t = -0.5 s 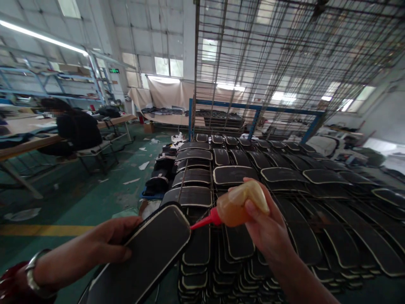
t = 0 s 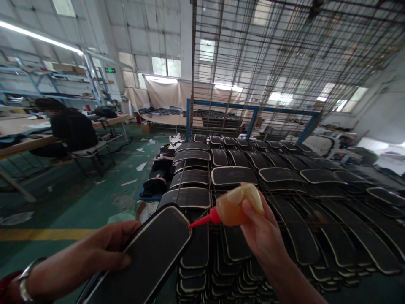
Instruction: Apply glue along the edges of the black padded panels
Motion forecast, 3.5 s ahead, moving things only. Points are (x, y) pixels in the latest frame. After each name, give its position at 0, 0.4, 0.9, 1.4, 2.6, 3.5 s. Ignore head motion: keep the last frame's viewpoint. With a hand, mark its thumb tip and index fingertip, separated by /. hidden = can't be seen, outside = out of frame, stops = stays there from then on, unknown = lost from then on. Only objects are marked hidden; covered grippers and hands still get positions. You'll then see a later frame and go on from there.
glue squeeze bottle with red nozzle: (237, 205) (237, 213) (229, 229) (219, 264) (211, 207) (205, 227)
black padded panel: (146, 258) (148, 257) (143, 267) (133, 280) (129, 286) (164, 260)
left hand: (136, 261)/(157, 237) (142, 257)/(158, 232) (151, 249)/(167, 227) (149, 240)/(157, 223) (144, 247)/(152, 227) (164, 237)/(172, 219)
right hand: (246, 199)/(247, 187) (244, 206)/(247, 196) (238, 221)/(239, 207) (229, 264)/(232, 225) (215, 203)/(224, 188) (212, 225)/(217, 200)

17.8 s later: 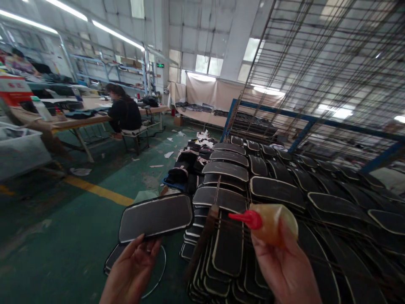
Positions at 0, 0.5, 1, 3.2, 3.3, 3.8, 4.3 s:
glue squeeze bottle with red nozzle: (272, 224) (243, 230) (214, 236) (285, 227) (284, 229) (275, 240) (283, 268)
black padded panel: (156, 217) (195, 207) (183, 208) (190, 238) (191, 239) (197, 241) (195, 243)
left hand: (147, 239)/(141, 232) (186, 218)/(184, 220) (164, 243)/(165, 237) (180, 241)/(192, 218) (181, 241)/(193, 217) (200, 231)/(206, 216) (203, 222)/(204, 207)

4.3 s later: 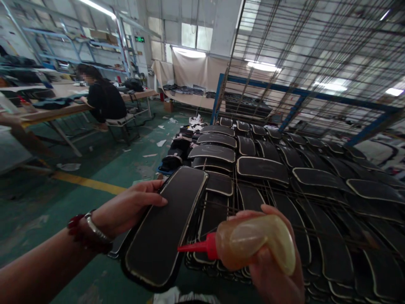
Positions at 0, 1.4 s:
glue squeeze bottle with red nozzle: (252, 242) (236, 191)
black padded panel: (166, 226) (176, 236)
left hand: (174, 205)/(180, 190) (178, 226)/(188, 204)
right hand: (263, 243)/(265, 210) (245, 189)/(256, 175)

